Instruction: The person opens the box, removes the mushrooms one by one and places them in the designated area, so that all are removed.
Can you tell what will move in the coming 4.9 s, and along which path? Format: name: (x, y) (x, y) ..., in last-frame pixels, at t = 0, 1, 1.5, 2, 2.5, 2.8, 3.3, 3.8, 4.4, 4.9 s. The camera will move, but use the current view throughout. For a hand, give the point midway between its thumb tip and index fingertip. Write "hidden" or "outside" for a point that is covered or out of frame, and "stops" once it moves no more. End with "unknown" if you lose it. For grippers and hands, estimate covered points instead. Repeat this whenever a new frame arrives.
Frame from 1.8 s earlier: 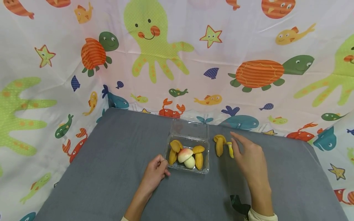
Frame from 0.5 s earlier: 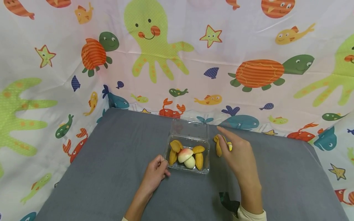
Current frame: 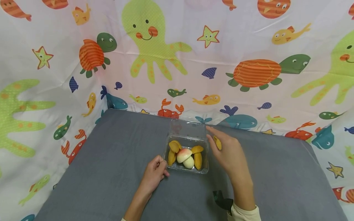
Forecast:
ochre-yellow toy mushroom: (175, 147) (175, 147) (175, 147) (173, 146) (172, 148) (173, 147) (176, 149) (177, 153) (183, 148) (189, 145)
right hand: (208, 133) (186, 141) (177, 144) (173, 146) (172, 147) (173, 145) (175, 141) (177, 142) (186, 138) (192, 137)

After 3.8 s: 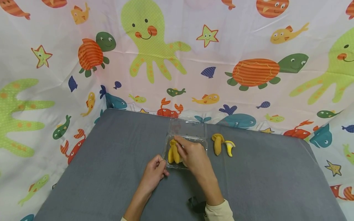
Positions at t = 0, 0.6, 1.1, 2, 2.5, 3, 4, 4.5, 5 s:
ochre-yellow toy mushroom: (176, 152) (182, 147) (189, 144) (202, 142) (211, 141) (219, 140) (237, 142) (243, 143) (244, 145)
right hand: (177, 141) (185, 137) (192, 136) (206, 133) (215, 132) (224, 131) (243, 134) (248, 135) (249, 138)

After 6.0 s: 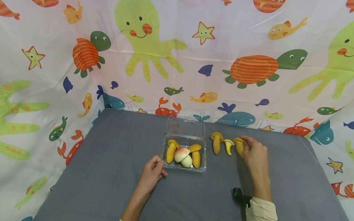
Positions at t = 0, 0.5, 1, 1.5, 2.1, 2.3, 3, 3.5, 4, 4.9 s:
right hand: (245, 139) (245, 140) (246, 141) (247, 141) (248, 140) (249, 140) (232, 134) (212, 138) (199, 145) (186, 152)

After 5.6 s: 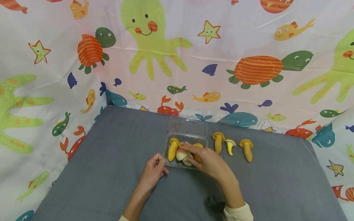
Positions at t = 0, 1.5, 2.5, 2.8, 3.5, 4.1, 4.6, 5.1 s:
white toy mushroom with a reddish cap: (185, 156) (184, 156) (184, 156) (185, 156) (190, 152) (198, 146) (208, 143) (216, 143)
right hand: (184, 153) (183, 152) (185, 151) (186, 150) (193, 146) (203, 141) (214, 138) (222, 137)

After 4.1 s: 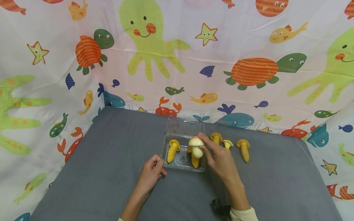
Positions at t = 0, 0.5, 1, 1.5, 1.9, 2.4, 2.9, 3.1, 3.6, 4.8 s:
white toy mushroom with a reddish cap: (196, 147) (206, 143) (214, 143) (219, 145) (221, 149) (221, 152) (220, 156) (220, 157) (220, 160) (218, 163)
right hand: (201, 142) (211, 138) (220, 137) (225, 139) (227, 143) (228, 146) (226, 150) (225, 151) (224, 154) (222, 158)

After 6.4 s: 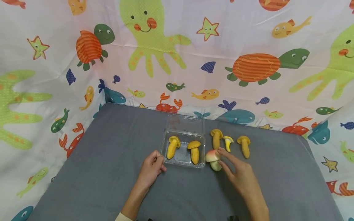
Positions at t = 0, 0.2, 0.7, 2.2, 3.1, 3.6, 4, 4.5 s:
right hand: (220, 157) (220, 155) (220, 149) (194, 145) (191, 146) (191, 145) (189, 145) (189, 147)

